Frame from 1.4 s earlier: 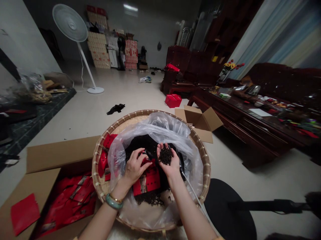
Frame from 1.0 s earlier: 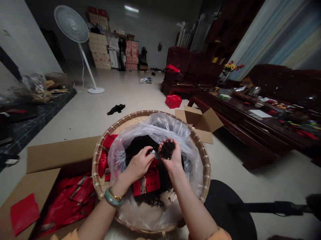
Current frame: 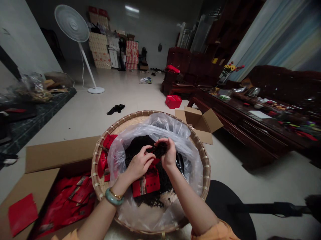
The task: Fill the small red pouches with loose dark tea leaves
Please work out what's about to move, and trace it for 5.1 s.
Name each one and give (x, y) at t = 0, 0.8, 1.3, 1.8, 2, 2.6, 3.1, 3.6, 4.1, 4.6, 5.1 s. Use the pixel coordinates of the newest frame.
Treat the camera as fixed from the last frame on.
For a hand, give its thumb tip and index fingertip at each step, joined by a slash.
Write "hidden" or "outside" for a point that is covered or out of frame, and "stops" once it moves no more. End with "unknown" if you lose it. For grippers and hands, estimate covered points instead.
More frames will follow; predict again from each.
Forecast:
small red pouch: (154, 162) (153, 161) (149, 161) (152, 164) (152, 165) (151, 166) (152, 163) (151, 164) (151, 163) (149, 169) (150, 169)
left hand: (152, 159)/(155, 159) (152, 158)/(155, 157) (148, 158)/(151, 158) (151, 161)/(154, 161) (152, 162)/(154, 163) (151, 172)/(149, 172) (153, 161)/(157, 155) (154, 165)/(152, 162) (157, 169)/(155, 159) (152, 157)/(154, 160) (150, 158)/(149, 159)
right hand: (169, 139)/(160, 141) (164, 141)/(155, 140) (163, 151)/(161, 146) (156, 166)/(155, 161) (156, 167)/(155, 163) (155, 178)/(157, 173) (155, 162)/(158, 160) (154, 167)/(153, 158) (155, 156)/(155, 149) (154, 158)/(156, 159) (154, 160)/(155, 157)

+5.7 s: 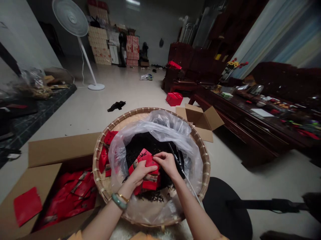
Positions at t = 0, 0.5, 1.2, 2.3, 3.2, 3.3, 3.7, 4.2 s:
black handheld heat sealer: (176, 159) (176, 159) (176, 159) (176, 159) (173, 155) (173, 154) (169, 154) (157, 161)
left hand: (159, 167)/(156, 164) (159, 176)/(155, 160) (158, 178)/(158, 169) (153, 164)/(154, 167) (154, 161)/(154, 159) (155, 161)/(154, 159) (154, 163)/(155, 161) (158, 168)/(157, 164)
right hand: (154, 158)/(153, 158) (160, 159)/(157, 164) (157, 173)/(156, 175) (156, 163)/(156, 164) (172, 156)/(176, 147) (172, 157)/(176, 147) (169, 159)/(170, 150) (160, 166)/(157, 163)

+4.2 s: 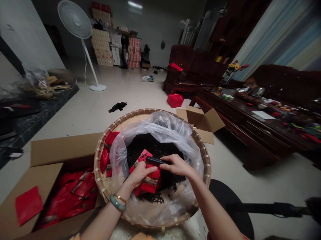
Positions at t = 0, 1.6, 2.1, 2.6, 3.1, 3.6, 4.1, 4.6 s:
small red pouch: (152, 174) (149, 169) (148, 169) (148, 171) (150, 173) (149, 174) (146, 172) (155, 173)
black handheld heat sealer: (159, 162) (158, 157) (160, 160) (162, 169) (165, 169) (162, 168) (158, 160) (169, 160)
left hand: (159, 169)/(158, 165) (149, 152)/(152, 154) (150, 152)/(151, 155) (151, 153)/(151, 157) (155, 155)/(155, 157) (153, 155)/(154, 156) (151, 153)/(153, 155) (161, 168)/(159, 164)
right hand: (160, 167)/(158, 164) (148, 155)/(154, 158) (148, 155)/(154, 158) (148, 155)/(154, 157) (154, 158)/(157, 160) (153, 158)/(157, 159) (151, 157)/(154, 159) (159, 159)/(160, 163)

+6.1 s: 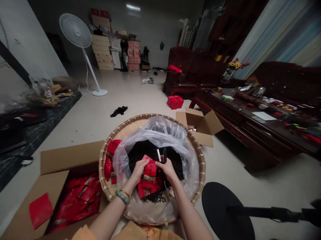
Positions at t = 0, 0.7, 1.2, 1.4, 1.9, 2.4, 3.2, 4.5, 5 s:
small red pouch: (150, 172) (147, 171) (149, 171) (150, 171) (150, 172) (149, 170) (147, 158) hidden hidden
small red pouch: hidden hidden hidden hidden hidden hidden hidden (152, 181) (148, 171)
black handheld heat sealer: (162, 159) (166, 159) (162, 160) (174, 162) stops
stack of flat red pouches: (149, 186) (149, 186) (149, 186) (149, 186) (149, 186) (149, 186) (149, 186) (147, 170) (138, 162)
right hand: (155, 163)/(159, 160) (165, 162)/(167, 155) (160, 160)/(157, 159) (155, 162)/(153, 165) (155, 162)/(154, 166) (153, 167)/(153, 167) (157, 152)/(154, 153) (159, 178)/(160, 167) (154, 167)/(154, 160)

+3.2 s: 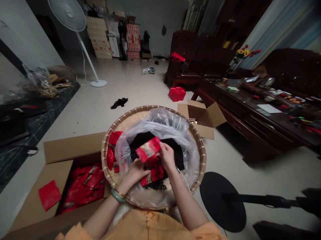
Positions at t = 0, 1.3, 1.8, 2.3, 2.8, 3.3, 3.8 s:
small red pouch: hidden (152, 171) (149, 162) (151, 159) (149, 160) (154, 158) (154, 160)
stack of flat red pouches: (151, 174) (148, 161) (139, 153) stops
left hand: (149, 169)/(148, 165) (148, 169)/(148, 156) (145, 161)/(141, 157) (150, 160)/(149, 152) unknown
right hand: (158, 144)/(155, 145) (159, 168)/(160, 157) (155, 158)/(155, 151) (157, 158)/(158, 149) (156, 158)/(155, 152) (164, 154)/(163, 152) (162, 155)/(161, 149)

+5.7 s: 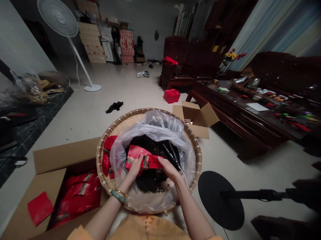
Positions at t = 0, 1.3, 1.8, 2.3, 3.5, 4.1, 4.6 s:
small red pouch: (150, 162) (145, 158) (144, 157) (144, 157) (146, 160) (152, 160) (151, 160)
left hand: (143, 155)/(146, 154) (148, 161)/(143, 151) (148, 161)/(143, 152) (148, 160)/(143, 152) (149, 163)/(145, 154) (155, 164)/(152, 154) (154, 163)/(149, 153)
right hand: (159, 156)/(151, 160) (156, 166)/(156, 150) (157, 163)/(153, 154) (161, 151)/(158, 150) (166, 149)/(164, 146) (172, 144)/(162, 143) (169, 145)/(156, 144)

